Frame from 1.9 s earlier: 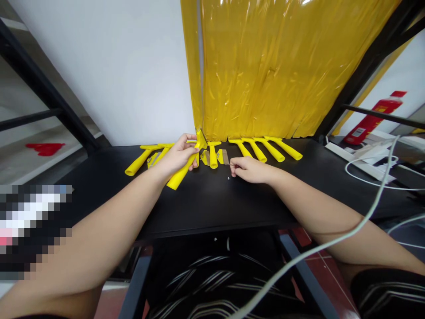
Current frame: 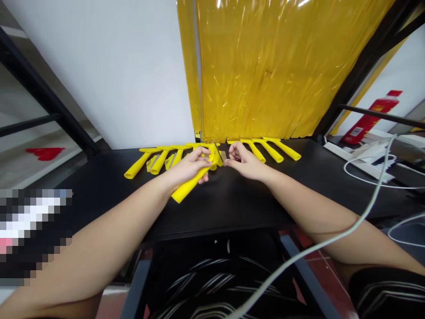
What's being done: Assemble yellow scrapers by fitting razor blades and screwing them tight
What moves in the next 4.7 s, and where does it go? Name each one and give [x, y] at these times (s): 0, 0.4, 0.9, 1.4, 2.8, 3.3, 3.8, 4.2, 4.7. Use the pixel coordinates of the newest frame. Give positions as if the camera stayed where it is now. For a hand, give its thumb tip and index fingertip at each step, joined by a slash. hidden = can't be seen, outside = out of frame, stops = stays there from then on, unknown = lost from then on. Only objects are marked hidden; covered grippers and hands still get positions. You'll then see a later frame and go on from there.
yellow scraper with fitted blade: [196, 178] [194, 175] [195, 175] [192, 174] [191, 169] stops
small screwdriver: [230, 159] [231, 160] [232, 161] [230, 158] [230, 152] stops
left hand: [213, 163]/[210, 155] [208, 160]/[205, 153] [208, 160]/[206, 152] [208, 162]/[206, 153] [204, 157]/[205, 147] stops
right hand: [225, 162]/[232, 156] [230, 164]/[234, 161] [229, 164]/[233, 163] [225, 164]/[232, 164] [228, 156]/[235, 154] [229, 152]/[235, 155] stops

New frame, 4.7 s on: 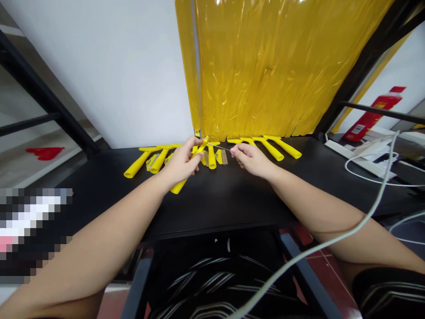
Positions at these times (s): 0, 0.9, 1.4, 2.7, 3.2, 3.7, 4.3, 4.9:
yellow scraper with fitted blade: [189, 168] [185, 167] [184, 158] [221, 149] [225, 151] [226, 151] [222, 145] [222, 145]
small screwdriver: [229, 151] [228, 150] [228, 165] hidden [229, 163] [229, 165] [229, 166] [214, 169]
left hand: [204, 156]/[204, 146] [203, 155]/[205, 143] [191, 145]/[187, 142] [208, 164]/[213, 163] [210, 169]/[215, 168] [210, 170]/[216, 168] [210, 172]/[215, 170] [196, 164]/[201, 162]
right hand: [228, 150]/[235, 158] [229, 147]/[234, 159] [228, 169]/[225, 171] [223, 162]/[221, 154] [225, 165]/[224, 154] [228, 166]/[225, 154] [229, 167]/[226, 154] [215, 170]/[207, 162]

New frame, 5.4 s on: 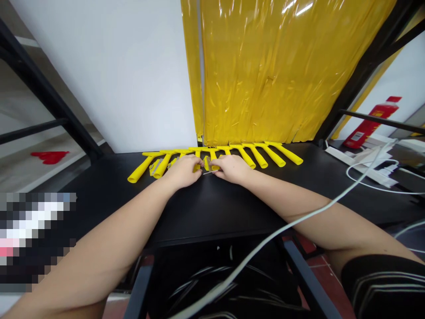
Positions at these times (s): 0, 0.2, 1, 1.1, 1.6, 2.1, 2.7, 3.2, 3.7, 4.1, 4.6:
small screwdriver: [214, 172] [215, 165] [225, 161] [223, 168] [222, 176] [231, 192] [238, 186] [241, 179] [247, 184] stops
yellow scraper handle: [214, 158] [214, 155] [192, 145] [192, 145] [194, 146] [201, 151] [208, 161] [209, 163] stops
yellow clamp plate: hidden hidden [221, 164] [221, 163] [220, 166] [218, 189] [222, 192] [225, 192] [224, 192] [225, 192] [224, 188]
left hand: [200, 170]/[204, 167] [201, 171]/[203, 168] [197, 148]/[197, 148] [197, 148]/[197, 148] [199, 149]/[199, 148] [203, 160]/[205, 156] [210, 168]/[212, 157] [206, 170]/[208, 163] stops
right hand: [215, 172]/[211, 166] [214, 166]/[210, 159] [227, 161]/[221, 159] [227, 165]/[223, 165] [225, 175]/[225, 177] [232, 199]/[231, 198] [235, 193]/[233, 192] [247, 180]/[241, 182] [235, 198]/[231, 194] [239, 195]/[240, 196] [241, 191]/[239, 193]

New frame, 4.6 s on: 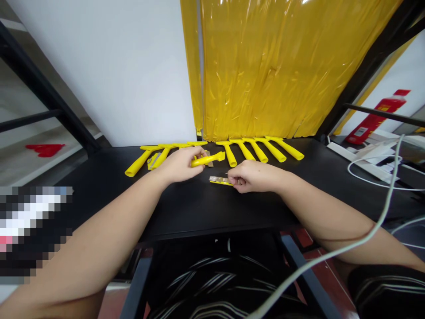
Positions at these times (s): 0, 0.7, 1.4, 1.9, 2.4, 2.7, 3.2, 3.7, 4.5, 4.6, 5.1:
yellow clamp plate: [222, 183] [222, 195] stops
steel razor blade: [221, 179] [220, 180] [223, 177] [236, 154] [233, 149] [228, 154] [233, 156] [231, 161] stops
left hand: [203, 167]/[205, 160] [202, 167]/[205, 160] [203, 167]/[205, 160] [197, 163]/[201, 152] [202, 171]/[209, 161] [202, 171]/[209, 161] [202, 171]/[209, 162] [202, 171]/[209, 163] [205, 172]/[213, 164] stops
right hand: [240, 186]/[238, 188] [236, 191]/[234, 189] [237, 183]/[231, 179] [239, 164]/[238, 155] [232, 158]/[233, 153] [232, 162]/[236, 154] [233, 157]/[230, 157] [232, 160]/[227, 160] [226, 162]/[231, 156] [226, 161]/[231, 155] [224, 162]/[231, 159]

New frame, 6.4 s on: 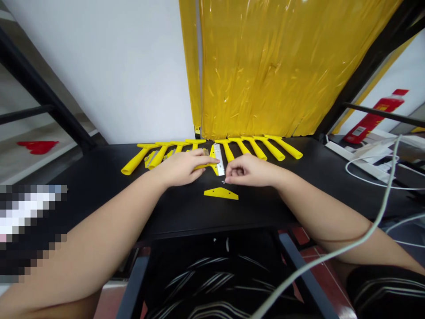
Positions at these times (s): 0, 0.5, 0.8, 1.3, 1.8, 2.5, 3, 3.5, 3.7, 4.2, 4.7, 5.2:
yellow scraper handle: [203, 165] [202, 165] [201, 166] [205, 167] [208, 172] [207, 167] [208, 167] [208, 166] [208, 166] [209, 166] [204, 159] [206, 165]
yellow clamp plate: [221, 193] [220, 197] [218, 167] [229, 163] [222, 168] [222, 165] [222, 164] [222, 164] [222, 165] [223, 165] [217, 156] [220, 162]
steel razor blade: [219, 159] [219, 159] [218, 156] [221, 165] [227, 172] [227, 166] [227, 165] [227, 164] [227, 165] [229, 165] [222, 156] [225, 163]
left hand: [204, 169]/[218, 164] [203, 170]/[217, 165] [204, 171]/[213, 166] [205, 172]/[213, 162] [209, 176]/[218, 169] [207, 172]/[216, 167] [207, 170]/[220, 168] [207, 170]/[219, 166] [207, 170]/[218, 166] [211, 170]/[224, 170] [204, 164]/[217, 162] [206, 169]/[219, 168]
right hand: [225, 183]/[229, 182] [222, 201]/[224, 199] [224, 171]/[224, 170] [227, 159]/[234, 150] [220, 163]/[230, 154] [221, 166]/[228, 158] [220, 164]/[227, 157] [220, 163]/[226, 158] [218, 166]/[225, 162] [221, 164]/[227, 162] [234, 184]/[231, 186] [228, 163]/[229, 163]

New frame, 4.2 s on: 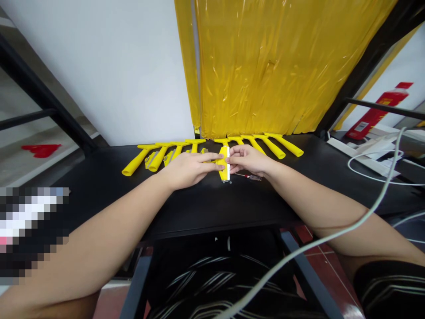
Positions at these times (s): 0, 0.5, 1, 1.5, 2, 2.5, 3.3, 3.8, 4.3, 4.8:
yellow scraper handle: [209, 166] [203, 159] [206, 164] [210, 169] [211, 170] [201, 160] [201, 159] [205, 160] stops
yellow clamp plate: [223, 164] [217, 155] [220, 161] [225, 167] [226, 168] [214, 158] [214, 156] [218, 157] stops
steel razor blade: [228, 164] [222, 155] [225, 162] [230, 169] [231, 169] [218, 158] [218, 156] [222, 153] stops
left hand: [210, 169]/[224, 170] [204, 163]/[216, 161] [206, 168]/[219, 167] [210, 172]/[224, 172] [211, 172]/[225, 172] [200, 164]/[213, 163] [199, 164]/[210, 160] [204, 164]/[215, 162] [208, 164]/[217, 162] [209, 164]/[215, 162]
right hand: [221, 163]/[226, 161] [234, 183]/[232, 185] [228, 162]/[228, 162] [223, 161]/[231, 154] [222, 160]/[229, 151] [230, 182]/[227, 183] [228, 186]/[226, 189] [221, 166]/[222, 166] [218, 167]/[228, 158] [217, 166]/[226, 157]

